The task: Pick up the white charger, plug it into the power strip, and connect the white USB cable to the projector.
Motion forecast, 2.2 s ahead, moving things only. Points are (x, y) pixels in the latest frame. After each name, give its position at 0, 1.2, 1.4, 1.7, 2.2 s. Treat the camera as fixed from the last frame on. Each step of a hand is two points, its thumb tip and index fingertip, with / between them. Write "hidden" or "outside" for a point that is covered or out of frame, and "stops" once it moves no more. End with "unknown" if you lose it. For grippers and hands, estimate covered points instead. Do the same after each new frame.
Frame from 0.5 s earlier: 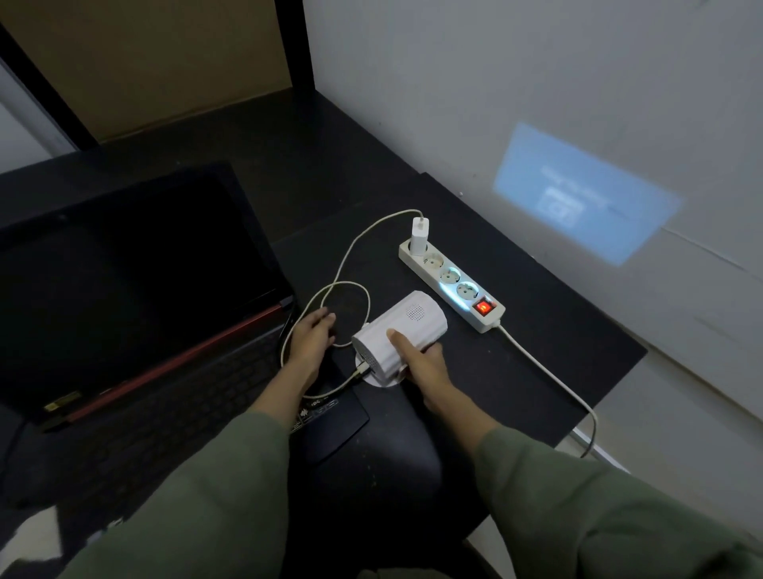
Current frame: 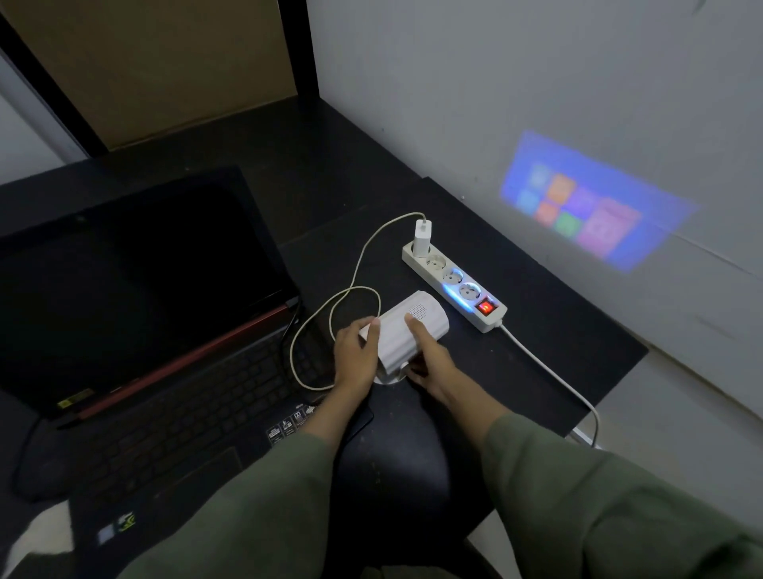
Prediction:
left hand: (375, 321)/(376, 320) (376, 329)/(379, 325) (374, 329)/(375, 325) (371, 328)/(369, 325) (392, 317)/(388, 296)
right hand: (402, 318)/(400, 334) (403, 320)/(413, 328) (402, 320)/(411, 330) (402, 322)/(410, 331) (464, 314)/(474, 314)

